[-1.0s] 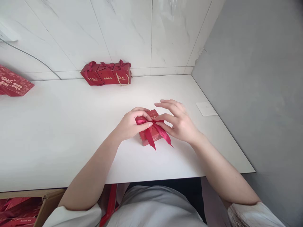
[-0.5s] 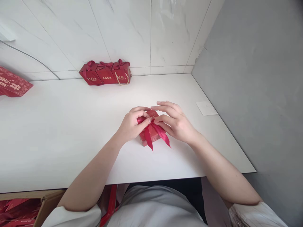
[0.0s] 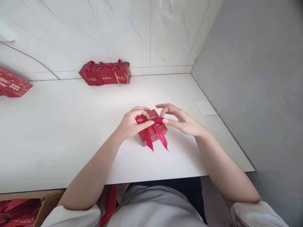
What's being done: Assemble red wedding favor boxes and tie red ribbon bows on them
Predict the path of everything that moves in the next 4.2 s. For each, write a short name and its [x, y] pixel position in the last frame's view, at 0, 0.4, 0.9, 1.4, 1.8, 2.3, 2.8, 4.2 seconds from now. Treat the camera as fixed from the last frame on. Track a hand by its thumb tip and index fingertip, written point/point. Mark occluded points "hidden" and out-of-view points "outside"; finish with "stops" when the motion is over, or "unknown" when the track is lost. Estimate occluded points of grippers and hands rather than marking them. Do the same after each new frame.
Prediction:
small red favor box: [152, 128] [152, 130] [154, 135] [154, 134] [154, 135] [154, 134] [155, 133] [154, 128]
red satin ribbon: [154, 122] [154, 127] [154, 132] [152, 135] [155, 132] [154, 131] [155, 131] [155, 125]
left hand: [153, 122]/[150, 122] [155, 128]/[153, 127] [151, 127]/[155, 132] [152, 132]/[156, 132] [152, 133]/[155, 133] [151, 130]/[150, 128] [150, 134]/[148, 136] [146, 125]/[150, 128]
right hand: [162, 122]/[161, 120] [162, 121]/[163, 128] [166, 113]/[166, 115] [153, 134]/[152, 136] [161, 134]/[160, 138] [162, 133]/[163, 128] [162, 121]/[161, 130] [164, 113]/[169, 121]

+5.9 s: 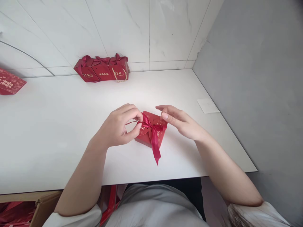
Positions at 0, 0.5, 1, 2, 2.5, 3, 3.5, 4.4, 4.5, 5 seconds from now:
small red favor box: [151, 129] [152, 130] [150, 127] [148, 122] [152, 124] [152, 124] [151, 123] [151, 125] [151, 125] [151, 128]
red satin ribbon: [152, 126] [154, 128] [151, 123] [150, 117] [154, 119] [154, 117] [152, 119] [150, 120] stops
left hand: [138, 125]/[141, 125] [148, 127]/[152, 127] [147, 124]/[147, 125] [146, 117]/[146, 117] [151, 119]/[151, 120] [148, 115]/[147, 113] [143, 115]/[142, 113] [149, 128]/[137, 122] [151, 130]/[139, 128] [141, 131]/[139, 125]
right hand: [160, 118]/[161, 123] [161, 133]/[161, 126] [157, 125]/[151, 117] [158, 116]/[150, 114] [154, 113]/[153, 118] [160, 108]/[161, 116] [164, 109]/[160, 103] [159, 127]/[165, 123] [160, 125]/[164, 126] [165, 121]/[168, 124]

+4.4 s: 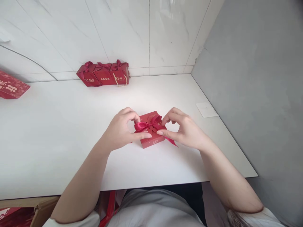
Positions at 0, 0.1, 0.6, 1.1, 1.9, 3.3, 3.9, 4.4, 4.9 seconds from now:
small red favor box: [151, 129] [152, 129] [152, 132] [156, 131] [146, 131] [151, 129] [150, 142] [149, 140] [147, 133]
red satin ribbon: [150, 125] [151, 126] [152, 126] [155, 126] [145, 125] [151, 125] [152, 138] [149, 134] [147, 128]
left hand: [150, 132]/[138, 127] [152, 135]/[139, 133] [142, 135]/[140, 129] [144, 133]/[140, 128] [98, 122]/[96, 127] [136, 126]/[128, 133] [145, 139]/[140, 144] [141, 133]/[132, 139] [139, 126]/[132, 135]
right hand: [159, 131]/[165, 128] [160, 130]/[164, 131] [165, 126]/[168, 128] [168, 124]/[173, 126] [186, 118]/[195, 118] [173, 119]/[170, 119] [165, 138]/[162, 138] [159, 133]/[155, 134] [160, 127]/[153, 127]

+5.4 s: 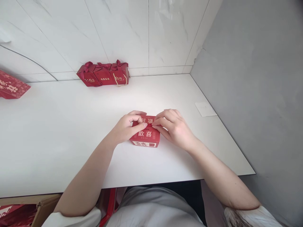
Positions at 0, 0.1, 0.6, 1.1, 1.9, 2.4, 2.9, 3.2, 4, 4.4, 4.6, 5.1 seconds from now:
small red favor box: [146, 131] [146, 131] [147, 134] [147, 134] [150, 137] [149, 136] [150, 136] stops
red satin ribbon: [149, 126] [149, 126] [149, 130] [148, 130] [158, 136] [151, 132] [152, 130] [154, 130] [154, 132] stops
left hand: [148, 123]/[141, 130] [148, 123]/[140, 130] [147, 131]/[141, 133] [147, 131]/[142, 134] [155, 133]/[141, 132] [149, 133]/[142, 134] [150, 125]/[145, 132] [150, 126]/[142, 132] [151, 131]/[138, 135] stops
right hand: [156, 125]/[154, 126] [157, 125]/[155, 126] [154, 130]/[153, 130] [153, 131]/[151, 135] [166, 131]/[169, 135] [157, 136]/[155, 135] [159, 128]/[159, 130] [160, 128]/[158, 125] [161, 130]/[160, 133] [165, 138]/[159, 137] [168, 134]/[156, 135] [159, 135]/[159, 135]

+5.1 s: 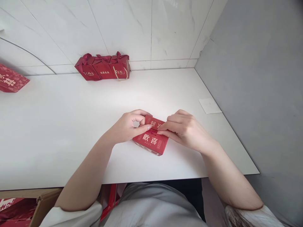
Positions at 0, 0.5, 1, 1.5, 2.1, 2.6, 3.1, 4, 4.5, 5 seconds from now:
small red favor box: [152, 135] [154, 134] [155, 129] [154, 130] [152, 128] [148, 126] [148, 126] [150, 131] [154, 132] [155, 132]
red satin ribbon: [154, 130] [157, 128] [158, 126] [156, 125] [154, 123] [150, 120] [149, 121] [152, 126] [154, 128] [155, 127]
left hand: [152, 126]/[139, 132] [152, 122]/[142, 130] [154, 124]/[144, 132] [151, 123]/[142, 129] [148, 120]/[140, 127] [139, 110]/[126, 121] [143, 120]/[137, 128] [146, 122]/[136, 130] [150, 124]/[140, 132] [150, 124]/[139, 132]
right hand: [161, 131]/[161, 132] [159, 122]/[162, 133] [164, 131]/[169, 131] [175, 119]/[171, 127] [175, 113]/[195, 121] [180, 125]/[187, 122] [161, 122]/[158, 123] [161, 127]/[163, 131] [165, 130]/[163, 129] [166, 128]/[162, 125]

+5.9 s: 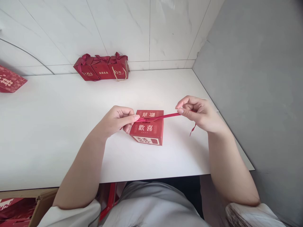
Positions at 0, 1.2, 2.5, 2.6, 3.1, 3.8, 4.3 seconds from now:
red satin ribbon: [148, 120] [154, 124] [151, 122] [150, 122] [150, 122] [150, 123] [151, 128]
left hand: [140, 118]/[129, 127] [150, 128]/[153, 123] [146, 124]/[150, 124] [145, 124]/[150, 123] [146, 124]/[151, 124] [141, 124]/[149, 123] [139, 128]/[135, 129]
right hand: [179, 109]/[179, 110] [161, 125]/[160, 127] [159, 124]/[153, 125] [161, 123]/[154, 125] [157, 124]/[153, 126] [163, 120]/[158, 122] [162, 138]/[169, 137]

